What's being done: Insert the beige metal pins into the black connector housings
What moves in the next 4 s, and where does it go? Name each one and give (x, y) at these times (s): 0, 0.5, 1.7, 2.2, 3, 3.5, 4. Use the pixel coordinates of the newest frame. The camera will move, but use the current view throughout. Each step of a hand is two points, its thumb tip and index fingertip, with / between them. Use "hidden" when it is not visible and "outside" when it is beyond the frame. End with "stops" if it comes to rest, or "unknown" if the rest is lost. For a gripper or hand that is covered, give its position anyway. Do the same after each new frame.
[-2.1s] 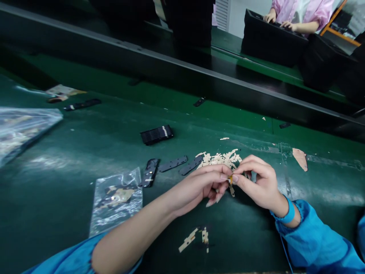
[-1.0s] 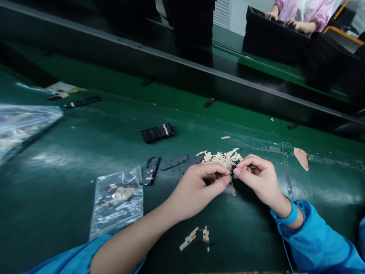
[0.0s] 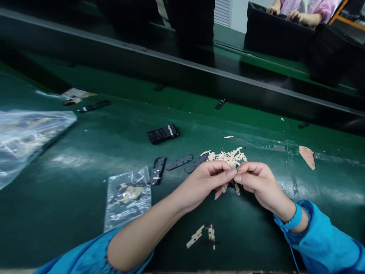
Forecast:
flat black plastic housing: (179, 162) (179, 162) (231, 167) stops
left hand: (240, 172)/(230, 183) (225, 164)/(221, 170) (233, 179)/(233, 159) stops
right hand: (232, 177)/(236, 180) (233, 176)/(237, 179) (234, 168)/(236, 172) stops

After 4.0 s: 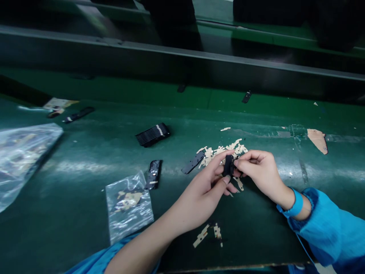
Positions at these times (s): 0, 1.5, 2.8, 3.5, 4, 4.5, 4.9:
left hand: (231, 176)/(234, 153) (230, 177)/(235, 154) (230, 178)/(234, 154) (231, 178)/(234, 154) (231, 177)/(235, 153) (232, 177)/(238, 152) (233, 169)/(236, 151)
right hand: (234, 165)/(237, 169) (233, 165)/(236, 167) (234, 166)/(237, 168) (233, 169)/(236, 165) (231, 172)/(237, 163) (230, 160)/(237, 168) (228, 165)/(235, 171)

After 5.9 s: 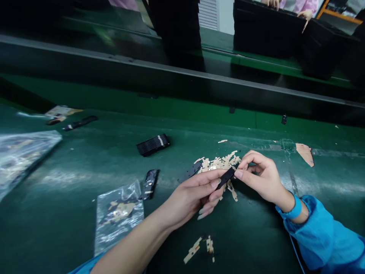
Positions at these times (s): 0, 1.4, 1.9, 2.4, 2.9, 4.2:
flat black plastic housing: (226, 177) (222, 173) (224, 174) (257, 128) stops
small dark flexible contact strip with beige backing: hidden hidden hidden hidden (217, 231) (226, 181)
left hand: (223, 181)/(237, 172) (221, 179)/(232, 164) (226, 179)/(232, 161) (211, 165)/(213, 148) (219, 208)/(223, 208) (217, 172)/(220, 174)
right hand: (232, 174)/(239, 172) (229, 173)/(235, 177) (227, 177)/(230, 180) (263, 140)/(265, 145) (223, 231)/(223, 234) (231, 180)/(228, 186)

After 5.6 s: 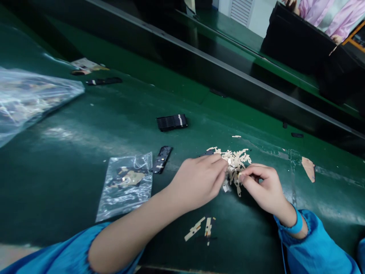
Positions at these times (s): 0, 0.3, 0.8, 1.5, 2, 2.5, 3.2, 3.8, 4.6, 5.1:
small dark flexible contact strip with beige backing: (237, 177) (238, 174) (236, 175) (236, 176) (240, 177) (239, 170) (238, 171) (241, 176) (238, 186) (239, 185)
left hand: (224, 169)/(223, 175) (232, 177)/(237, 178) (232, 175)/(232, 185) (233, 177)/(236, 185) (233, 177)/(241, 183) (234, 170)/(238, 168) (233, 171)/(235, 177) (239, 179)/(237, 177) (245, 185)/(232, 192) (244, 177)/(232, 187)
right hand: (243, 176)/(239, 183) (244, 175)/(243, 183) (242, 177)/(240, 184) (242, 179)/(237, 184) (241, 166)/(238, 184) (241, 171)/(242, 175) (238, 174)/(237, 175) (242, 174)/(244, 178) (234, 190)/(238, 188) (235, 187)/(238, 188)

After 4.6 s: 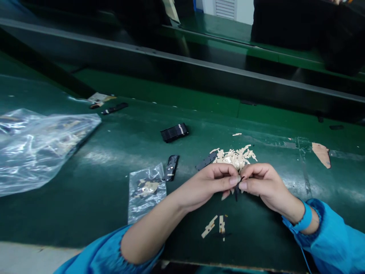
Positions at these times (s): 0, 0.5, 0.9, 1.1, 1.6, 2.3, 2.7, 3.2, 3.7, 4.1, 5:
flat black plastic housing: (206, 161) (206, 161) (206, 161) (202, 161) (233, 158) (237, 167) stops
small dark flexible contact strip with beige backing: (240, 183) (242, 182) (238, 180) (238, 177) (243, 166) (244, 162) (243, 162) (243, 163) (244, 163) hidden hidden
left hand: (245, 181)/(236, 189) (244, 174)/(236, 184) (199, 161)/(192, 163) (200, 167)/(198, 166) (235, 167)/(240, 156) (234, 179)/(238, 153) (234, 180)/(239, 153) (233, 180)/(240, 154) (235, 180)/(241, 154) stops
right hand: (235, 187)/(241, 185) (238, 184)/(242, 185) (236, 180)/(240, 183) (236, 180)/(239, 182) (242, 167)/(245, 170) (243, 163)/(245, 166) (243, 164)/(246, 166) (243, 163)/(246, 167) (242, 164)/(246, 167) stops

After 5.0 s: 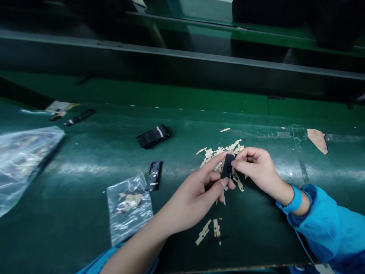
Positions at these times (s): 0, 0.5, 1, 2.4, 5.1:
left hand: (226, 180)/(229, 152) (226, 180)/(230, 153) (225, 180)/(229, 153) (228, 171)/(232, 154) unknown

